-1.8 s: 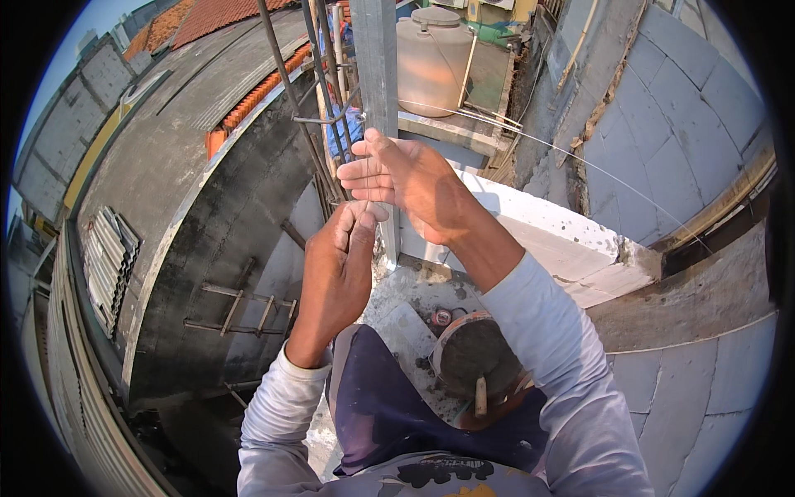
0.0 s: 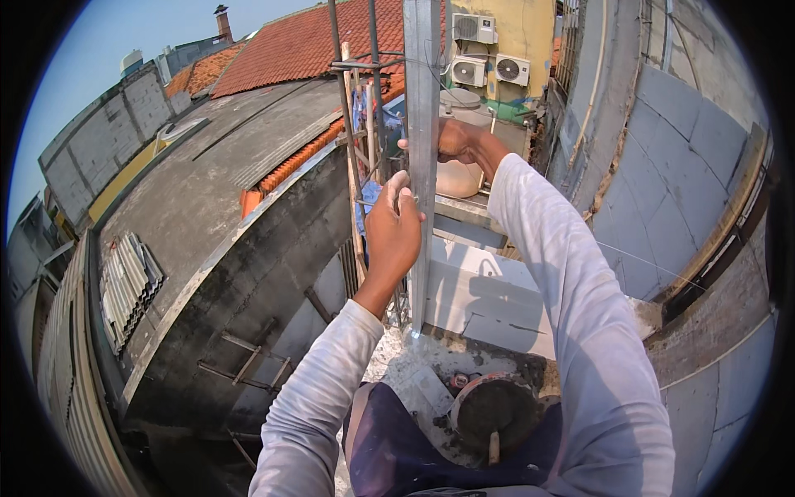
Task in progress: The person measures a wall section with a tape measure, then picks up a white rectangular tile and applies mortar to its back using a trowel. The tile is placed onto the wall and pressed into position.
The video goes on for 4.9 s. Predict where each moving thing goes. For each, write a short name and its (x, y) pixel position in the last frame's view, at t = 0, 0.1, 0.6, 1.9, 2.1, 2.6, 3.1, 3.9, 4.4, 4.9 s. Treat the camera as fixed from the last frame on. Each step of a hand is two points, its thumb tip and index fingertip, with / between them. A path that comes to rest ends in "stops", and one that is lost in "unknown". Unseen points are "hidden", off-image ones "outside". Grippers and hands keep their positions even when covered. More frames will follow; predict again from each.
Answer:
thin white string line: (609, 246) (621, 251) (612, 243) (506, 218) (500, 217) (552, 231) (558, 236) (582, 243) (655, 266) (655, 266)
left hand: (404, 186)/(396, 172) (411, 178)/(411, 166) (398, 165)/(412, 164) (419, 162)/(419, 161) (416, 166)/(415, 165) (421, 186)/(412, 176) (371, 181)/(367, 174) (395, 167)/(397, 172) (386, 157)/(386, 162) (379, 165)/(377, 162)
right hand: (399, 143)/(410, 148) (401, 140)/(409, 146) (417, 145)/(415, 147) (460, 75)/(466, 64) (458, 88)/(469, 97) (402, 182)/(402, 174) (383, 186)/(385, 179) (420, 223)/(432, 198) (579, 306)/(590, 293) (596, 309)/(596, 297)

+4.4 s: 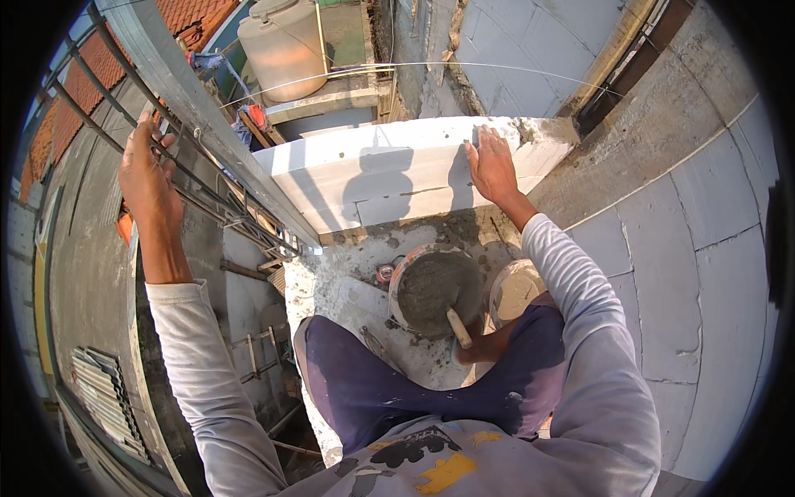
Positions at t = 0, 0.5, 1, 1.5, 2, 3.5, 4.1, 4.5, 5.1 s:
wooden-handled trowel: (456, 322) (456, 322) (459, 307) (464, 288) (498, 275) (624, 476) (560, 428) (530, 469) hidden
large orange bucket of wet mortar: (437, 291) (437, 291) (437, 291) (437, 291) (438, 288) (605, 349) (622, 364) (628, 385) outside
orange bucket of lumpy mortar: hidden hidden hidden hidden hidden (533, 404) (533, 404) (537, 419) outside
left hand: (145, 117)/(155, 120) (138, 132)/(145, 128) (149, 136)/(138, 136) (347, 277)/(328, 275) (428, 293)/(436, 302) (642, 287)/(625, 308) (682, 312)/(668, 319) (677, 363)/(660, 368) unknown
right hand: (466, 148)/(474, 129) (488, 144)/(483, 131) (454, 330)/(462, 315) (481, 311)/(484, 300) (517, 312)/(520, 301) (594, 483)/(592, 477) (570, 401)/(561, 391) (541, 443)/(531, 435) outside

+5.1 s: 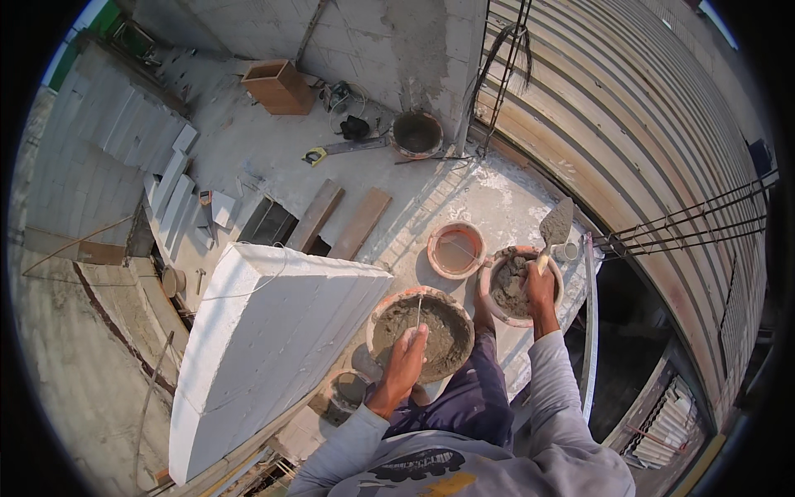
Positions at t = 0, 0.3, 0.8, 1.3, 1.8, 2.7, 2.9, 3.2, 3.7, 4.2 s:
wooden-handled trowel: (554, 230) (570, 203) (554, 190) (555, 204) (522, 249) (548, 214) (552, 206) (552, 202) (551, 203) (547, 219)
large orange bucket of wet mortar: (420, 333) (474, 220) (485, 181) stops
orange bucket of lumpy mortar: (519, 286) (542, 222) (529, 201) stops
orange water bucket: (456, 250) (456, 250) (456, 250) (460, 247) (458, 252) (503, 207) (508, 198) (510, 194) (511, 194) (505, 206)
left hand: (423, 327)/(431, 333) (478, 206)/(479, 220) (495, 168)/(492, 173) (440, 225)/(435, 229) (456, 254)/(460, 253) (521, 195)/(520, 193) (525, 186)/(523, 185) (526, 181)/(525, 182) (527, 184)/(526, 185) (519, 198)/(518, 197)
right hand: (531, 262)/(527, 263) (553, 223)/(550, 225) (544, 207)/(542, 209) (547, 229)/(549, 229) (517, 276)/(520, 279) (531, 236)/(531, 236) (533, 226)/(533, 225) (533, 219)/(534, 219) (532, 220)/(532, 220) (535, 238)/(535, 240)

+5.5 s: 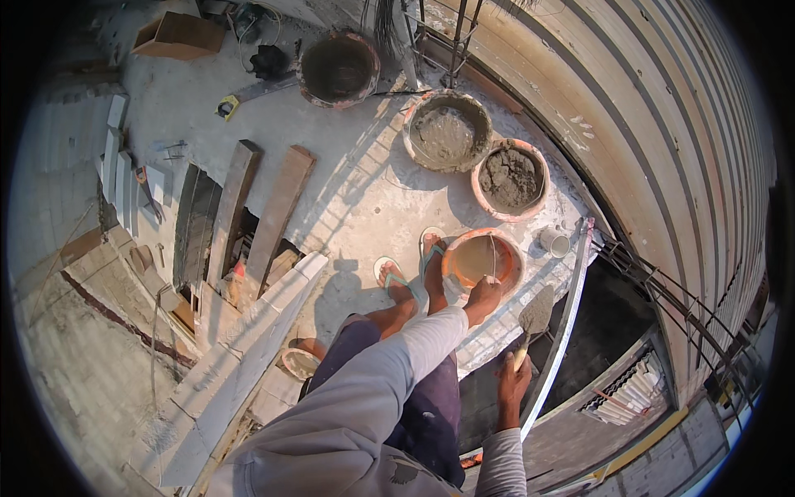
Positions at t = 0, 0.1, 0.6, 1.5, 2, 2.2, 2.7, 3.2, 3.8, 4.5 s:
wooden-handled trowel: (534, 319) (535, 325) (533, 321) (453, 168) (450, 139) hidden hidden hidden hidden hidden
orange water bucket: (482, 265) (495, 266) (508, 268) stops
left hand: (498, 282)/(499, 285) (509, 283)/(510, 287) (513, 285)/(514, 284) (334, 386)/(338, 378) (345, 369)/(349, 360) (358, 382)/(363, 372) (351, 382)/(354, 375) (336, 313)/(351, 308) (272, 209)/(281, 207) (166, 173)/(177, 173)
right hand: (510, 355)/(512, 353) (512, 357)/(513, 356) (514, 358)/(516, 354) (474, 196)/(482, 188) (510, 157)/(508, 149) (514, 136)/(505, 129) (479, 158)/(480, 149) (344, 107)/(342, 106) (213, 58)/(221, 54) (116, 50)/(122, 51)

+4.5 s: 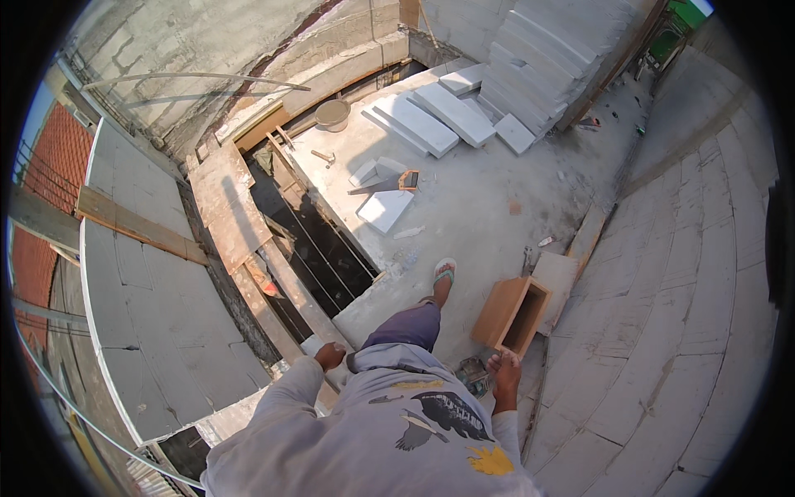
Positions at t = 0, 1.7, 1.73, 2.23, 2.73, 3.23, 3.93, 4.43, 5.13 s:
long white rectangular block: (455, 113) (456, 101) (456, 101) (459, 87) (472, 98) (447, 157) (427, 229) (426, 226) (431, 235)
short white block offcut: (385, 210) (385, 210) (385, 210) (385, 210) (385, 210) (385, 210) (390, 214) (400, 218) (398, 216)
left hand: (345, 348)/(344, 347) (481, 138)/(474, 150) (481, 137)/(474, 149) (475, 122)/(470, 137) (499, 130)/(496, 152) (500, 196)/(504, 222) (503, 232)/(509, 261) (507, 233)/(508, 261) (506, 240)/(513, 270)
right hand: (506, 350)/(501, 349) (489, 130)/(494, 139) (489, 130)/(494, 139) (479, 110)/(474, 122) (492, 135)/(493, 147) (472, 206)/(474, 209) (387, 213)/(372, 205) (401, 218)/(384, 214) (398, 208)/(383, 204)

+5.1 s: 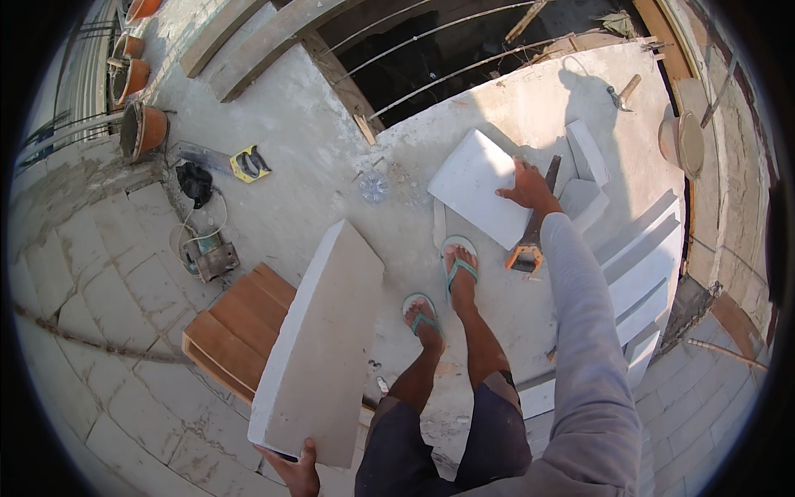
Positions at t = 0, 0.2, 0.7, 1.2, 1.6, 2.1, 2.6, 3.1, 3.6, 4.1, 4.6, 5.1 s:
long white rectangular block: (320, 342) (318, 342) (312, 336) (313, 330) (306, 338) (314, 341) (312, 340) (314, 347) (275, 373) (57, 385) hidden hidden
short white block offcut: (482, 188) (481, 187) (481, 187) (481, 187) (479, 198) (475, 208) (476, 210) (474, 211) (470, 213) (470, 213) hidden hidden
orange-handled hand saw: (535, 229) (531, 207) (542, 216) (516, 155) (480, 146) (485, 163) (486, 166) (484, 169) (484, 171) (484, 171) (484, 171) hidden
left hand: (311, 441)/(261, 426) (307, 444)/(256, 429) (282, 434)/(237, 416) (283, 429)/(233, 411) (294, 430)/(257, 418) (306, 434)/(255, 414) (302, 432)/(253, 409) (314, 428)/(261, 411) (283, 421)/(238, 406) (88, 440)/(69, 391) unknown
right hand: (502, 190)/(517, 161) (527, 227)/(542, 214) (533, 270)/(540, 260) (542, 223)/(549, 200) (514, 198)/(527, 167) (509, 212)/(524, 191) (509, 217)/(527, 191) (508, 217)/(520, 193) (577, 289)/(588, 262) (585, 274)/(597, 235) (405, 208)/(429, 197) (104, 23)/(119, 13)

